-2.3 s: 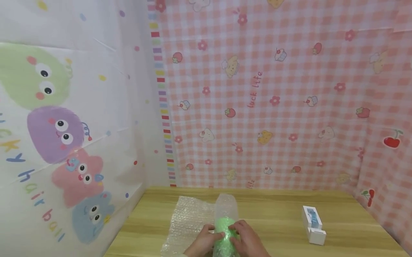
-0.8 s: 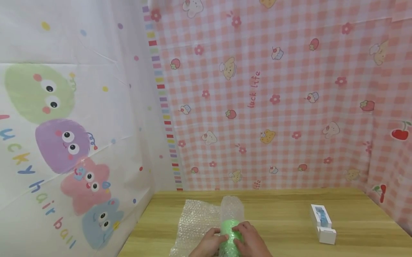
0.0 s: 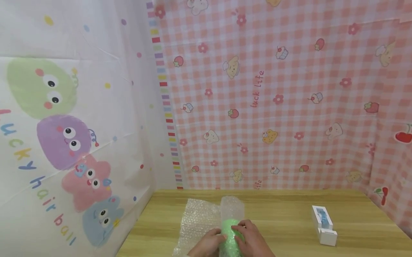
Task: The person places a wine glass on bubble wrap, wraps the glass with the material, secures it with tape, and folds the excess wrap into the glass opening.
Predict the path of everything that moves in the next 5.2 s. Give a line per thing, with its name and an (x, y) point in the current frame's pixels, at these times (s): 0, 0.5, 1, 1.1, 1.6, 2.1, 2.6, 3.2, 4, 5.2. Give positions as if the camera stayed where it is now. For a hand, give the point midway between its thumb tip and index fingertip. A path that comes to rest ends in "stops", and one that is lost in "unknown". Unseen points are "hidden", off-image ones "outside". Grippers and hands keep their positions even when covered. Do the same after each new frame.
green wine glass: (231, 238) (235, 238) (235, 239) (235, 240) (232, 245) (235, 245) (238, 246) stops
bubble wrap sheet: (211, 228) (215, 228) (216, 229) (215, 230) (216, 240) (219, 243) (220, 244) (221, 243) (227, 244) (229, 244)
right hand: (230, 228) (234, 228) (233, 226) (233, 226) (228, 225) (234, 224) (239, 223) stops

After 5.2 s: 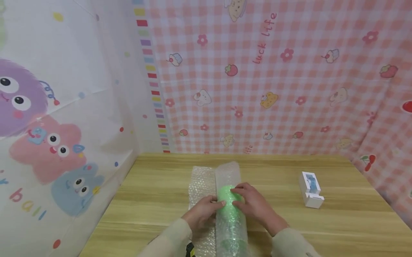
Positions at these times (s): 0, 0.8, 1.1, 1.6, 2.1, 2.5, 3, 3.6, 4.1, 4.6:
bubble wrap sheet: (220, 212) (218, 213) (218, 212) (220, 211) (222, 211) (223, 211) (226, 210) stops

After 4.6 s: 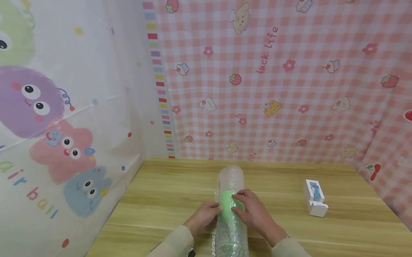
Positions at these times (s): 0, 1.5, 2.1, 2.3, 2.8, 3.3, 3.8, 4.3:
green wine glass: (231, 219) (231, 218) (231, 218) (234, 218) (236, 218) (239, 217) (243, 218) (245, 219)
bubble wrap sheet: (231, 214) (231, 214) (231, 214) (234, 213) (236, 213) (239, 212) (242, 212) (244, 213)
left hand: (220, 201) (224, 203) (221, 202) (224, 201) (227, 199) (233, 197) (237, 196) (244, 198)
right hand: (230, 199) (234, 202) (237, 202) (238, 204) (241, 204) (243, 206) (247, 208) (250, 208)

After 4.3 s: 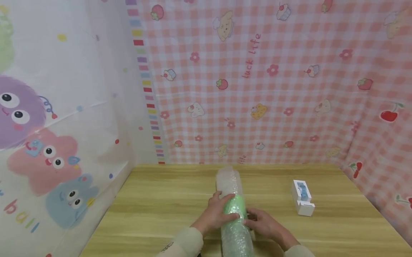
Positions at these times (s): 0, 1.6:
right hand: (240, 211) (303, 197)

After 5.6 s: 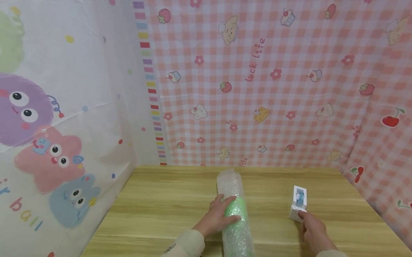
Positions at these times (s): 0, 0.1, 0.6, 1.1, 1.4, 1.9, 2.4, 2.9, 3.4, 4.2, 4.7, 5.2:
green wine glass: (236, 223) (236, 223) (237, 223) (236, 223) (237, 223) (236, 223) (235, 222) (236, 222) (236, 222) (234, 222) (231, 219) (228, 209)
bubble wrap sheet: (235, 217) (235, 217) (236, 216) (235, 216) (235, 216) (236, 216) (235, 215) (235, 216) (235, 215) (234, 215) (230, 212) (228, 197)
right hand: (293, 210) (293, 209) (295, 210) (293, 212) (283, 210) (245, 202) (240, 204) (240, 208) (239, 209) (240, 213) (237, 206) (237, 190)

